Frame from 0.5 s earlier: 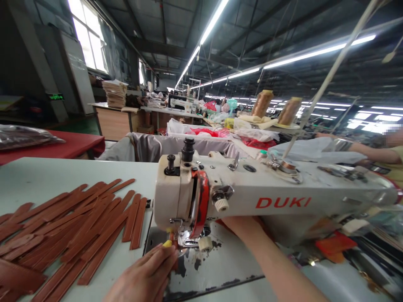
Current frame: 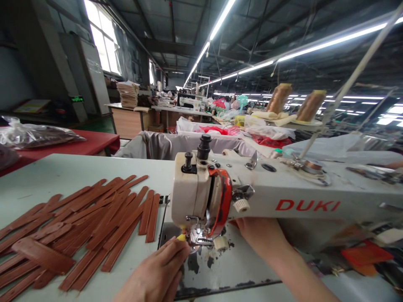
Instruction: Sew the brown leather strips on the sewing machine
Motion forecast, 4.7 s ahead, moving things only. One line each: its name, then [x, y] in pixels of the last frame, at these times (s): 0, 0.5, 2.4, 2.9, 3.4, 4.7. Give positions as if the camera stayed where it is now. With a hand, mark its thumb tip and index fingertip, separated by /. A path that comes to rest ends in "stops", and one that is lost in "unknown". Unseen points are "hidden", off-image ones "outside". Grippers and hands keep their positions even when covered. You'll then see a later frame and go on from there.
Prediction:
brown leather strip: [187, 234] hidden hidden [152, 212] stops
brown leather strip: hidden [187, 277] hidden [174, 285] [183, 275] hidden
left hand: [175, 273]/[193, 252] [166, 221]/[178, 226] unknown
right hand: [236, 210]/[227, 205] [185, 295]/[178, 293] [233, 295]/[207, 283] unknown

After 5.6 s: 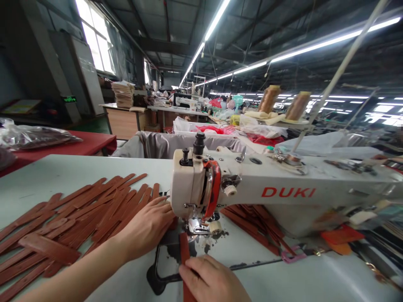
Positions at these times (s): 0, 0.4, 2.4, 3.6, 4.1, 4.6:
brown leather strip: [170, 225] [160, 207] stops
brown leather strip: [186, 262] [186, 258] [183, 249] [186, 237] [185, 226] hidden
left hand: [180, 218]/[181, 204] [172, 264]/[194, 244] [180, 252]/[179, 249] [177, 254]/[194, 240] [169, 260]/[190, 241] [184, 216]/[185, 202]
right hand: [184, 279]/[179, 275] [186, 268]/[180, 260] unknown

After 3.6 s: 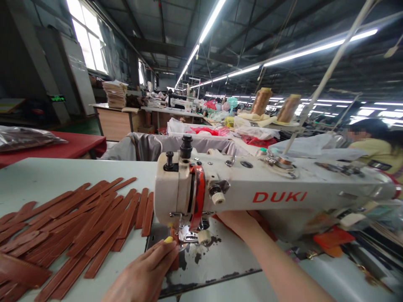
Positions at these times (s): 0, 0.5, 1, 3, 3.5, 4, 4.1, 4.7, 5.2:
brown leather strip: [174, 246] [173, 233] hidden [145, 215] stops
brown leather strip: hidden hidden [174, 280] [171, 235] [170, 253] [169, 271] [173, 266] [173, 260] [171, 245]
left hand: [164, 267]/[183, 250] [155, 274]/[178, 251] [174, 223]/[175, 208] [165, 269]/[186, 248] unknown

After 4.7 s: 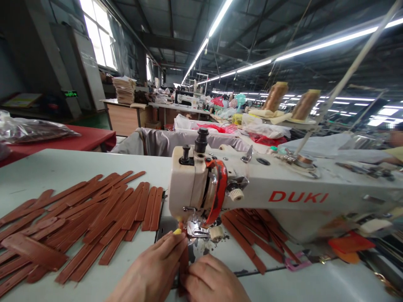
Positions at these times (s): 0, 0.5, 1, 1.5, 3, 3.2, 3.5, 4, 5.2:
brown leather strip: [184, 254] [182, 239] [183, 227] hidden [157, 206] stops
brown leather strip: hidden hidden [245, 228] [185, 271] [183, 230] [181, 231] [182, 244] [183, 263] [184, 242]
left hand: [173, 262]/[193, 248] [177, 260]/[194, 242] [170, 254]/[190, 241] [176, 223]/[178, 209] [172, 258]/[190, 244] [172, 233]/[185, 233] unknown
right hand: [188, 279]/[182, 285] [232, 221]/[227, 223] [251, 220]/[243, 216] [187, 284]/[178, 280] unknown

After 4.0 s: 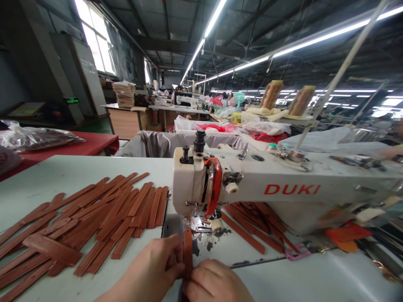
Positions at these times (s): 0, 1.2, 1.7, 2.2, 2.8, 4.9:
brown leather strip: [188, 254] [188, 234] [184, 222] [171, 214] [156, 206] [156, 206]
brown leather strip: hidden hidden [257, 230] [186, 266] [188, 254] [187, 247]
left hand: [177, 265]/[178, 268] [185, 256]/[198, 239] [176, 255]/[196, 241] [176, 216]/[180, 216] [179, 262]/[200, 245] [176, 249]/[183, 243]
right hand: [182, 292]/[185, 295] [238, 222]/[232, 224] [252, 227]/[243, 223] [192, 281]/[182, 280] [196, 266]/[185, 268] [188, 275]/[188, 284]

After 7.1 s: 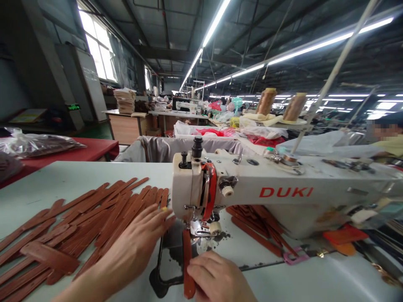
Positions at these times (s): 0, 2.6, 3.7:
brown leather strip: [188, 262] [186, 249] hidden
left hand: [169, 238]/[180, 223] [167, 248]/[174, 248] unknown
right hand: [195, 277]/[185, 277] [171, 287]/[182, 292] [250, 227]/[245, 227]

